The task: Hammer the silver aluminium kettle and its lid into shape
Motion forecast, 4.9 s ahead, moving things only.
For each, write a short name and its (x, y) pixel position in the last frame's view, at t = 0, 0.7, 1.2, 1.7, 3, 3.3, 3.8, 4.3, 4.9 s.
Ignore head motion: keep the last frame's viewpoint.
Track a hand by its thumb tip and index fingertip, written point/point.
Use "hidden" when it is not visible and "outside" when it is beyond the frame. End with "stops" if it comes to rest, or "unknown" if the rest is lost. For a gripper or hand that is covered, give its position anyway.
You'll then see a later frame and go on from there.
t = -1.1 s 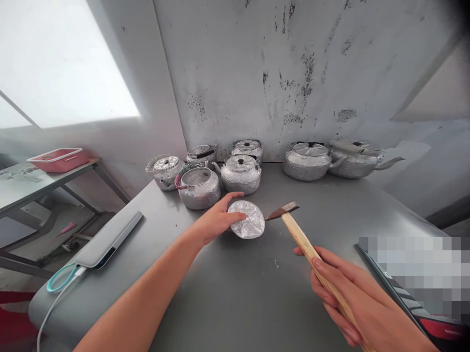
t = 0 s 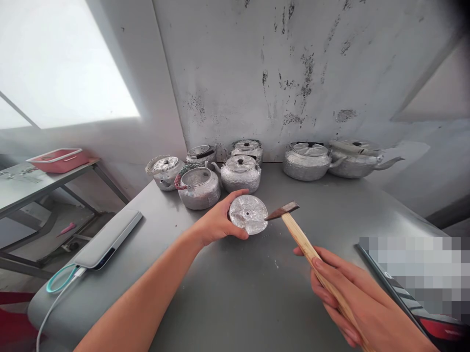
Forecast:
round silver aluminium lid: (248, 215) (249, 215) (250, 219) (257, 243) (241, 220) (240, 220) (248, 229) (257, 233) (250, 240)
left hand: (250, 239)/(250, 192) (250, 240)/(252, 193) (254, 247)/(253, 197) (257, 276)/(265, 220) (236, 194)/(262, 219) (234, 191)/(264, 215) (241, 197)/(274, 224) (265, 225)/(266, 226) (261, 249)/(255, 230)
right hand: (307, 255)/(299, 267) (307, 254)/(299, 265) (312, 252)/(297, 255) (315, 251)/(297, 252) (320, 250)/(302, 252) (319, 250)/(302, 255) (319, 250)/(302, 251) stops

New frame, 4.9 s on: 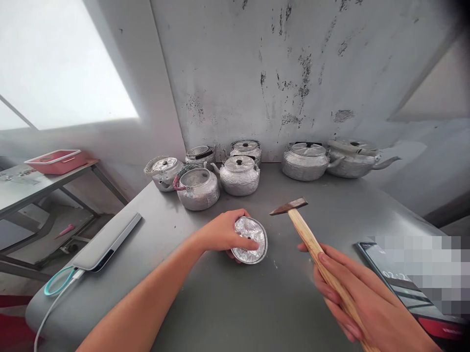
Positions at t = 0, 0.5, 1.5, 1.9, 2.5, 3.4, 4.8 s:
round silver aluminium lid: (249, 241) (252, 238) (255, 249) stops
wooden-handled hammer: (318, 254) (316, 254) (300, 263) (290, 258) stops
left hand: (260, 249)/(254, 230) (255, 240)/(256, 217) (258, 251)/(260, 226) (262, 281)/(261, 232) (264, 276)/(263, 219) (263, 275)/(261, 225) (263, 276)/(261, 223)
right hand: (314, 249)/(297, 249) (313, 249)/(297, 250) (299, 266)/(308, 295) (295, 264)/(302, 287) (296, 272)/(291, 287) (292, 268)/(297, 296) (291, 262)/(302, 289)

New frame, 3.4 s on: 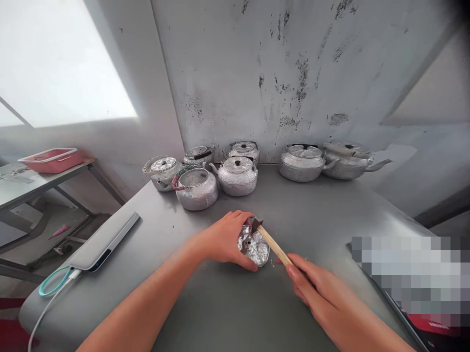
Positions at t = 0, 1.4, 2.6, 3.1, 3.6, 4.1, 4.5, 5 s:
wooden-handled hammer: (283, 258) (285, 257) (285, 256) (284, 257) (282, 260) (284, 254) (282, 256) (293, 242)
left hand: (260, 273)/(259, 225) (261, 274)/(259, 223) (259, 271)/(257, 222) (259, 271)/(258, 223) (259, 272)/(258, 225) (260, 272)/(258, 226) (260, 272)/(258, 225) (254, 250)/(253, 214)
right hand: (288, 266)/(293, 293) (287, 260)/(298, 286) (290, 260)/(291, 278) (288, 259)/(296, 287) (288, 268)/(289, 288) (286, 262)/(290, 288) (288, 261)/(294, 288) (293, 253)/(286, 255)

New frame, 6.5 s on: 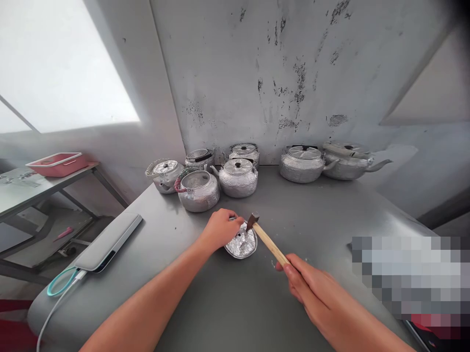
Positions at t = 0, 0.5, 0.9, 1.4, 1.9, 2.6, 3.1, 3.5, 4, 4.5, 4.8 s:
wooden-handled hammer: (280, 257) (279, 256) (283, 251) (280, 253) (279, 258) (281, 260) (282, 261) (286, 256) (291, 258) (277, 263) (276, 263)
left hand: (243, 220)/(240, 229) (245, 223)/(240, 229) (245, 223)/(240, 230) (244, 224)/(240, 231) (245, 224)/(240, 231) (244, 224)/(240, 230) (245, 224)/(240, 231) (245, 224)/(240, 231) (244, 224)/(239, 231) (237, 225)/(231, 229) (242, 256)/(247, 232)
right hand: (286, 269)/(283, 284) (285, 264)/(286, 285) (286, 264)/(290, 290) (285, 264)/(285, 283) (283, 268)/(284, 284) (285, 268)/(281, 281) (288, 260)/(281, 282) (290, 257)/(281, 279) (283, 266)/(284, 275) (282, 276)/(284, 299) (281, 276)/(285, 300)

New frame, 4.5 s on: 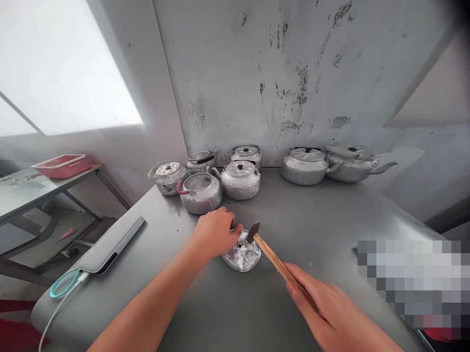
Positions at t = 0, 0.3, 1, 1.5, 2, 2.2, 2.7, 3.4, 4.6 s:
left hand: (239, 228)/(234, 232) (245, 260)/(249, 235) (246, 259)/(248, 235) (245, 259)/(247, 236) (245, 259)/(248, 234) (246, 258)/(248, 233) (249, 257)/(248, 234) (254, 277)/(249, 240) (254, 278)/(249, 241)
right hand: (286, 281)/(289, 305) (285, 281)/(289, 306) (285, 274)/(299, 307) (286, 275)/(303, 306) (290, 276)/(303, 310) (290, 275)/(303, 306) (296, 289)/(302, 313) (291, 277)/(305, 313) (290, 273)/(298, 305)

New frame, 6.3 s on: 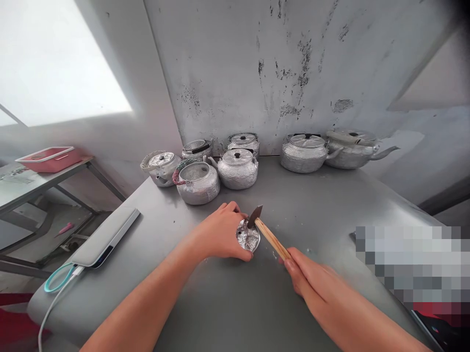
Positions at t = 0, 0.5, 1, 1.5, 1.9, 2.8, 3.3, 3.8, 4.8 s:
left hand: (253, 259)/(250, 233) (253, 259)/(250, 232) (254, 259)/(250, 231) (254, 261)/(250, 230) (253, 260)/(249, 230) (248, 262)/(254, 215) (251, 258)/(247, 218) (253, 257)/(244, 217) (246, 227)/(237, 217)
right hand: (287, 264)/(289, 284) (287, 262)/(293, 288) (288, 262)/(290, 286) (285, 261)/(290, 286) (287, 261)/(291, 285) (291, 255)/(291, 278) (285, 260)/(289, 286) (289, 266)/(292, 286) (288, 257)/(291, 284)

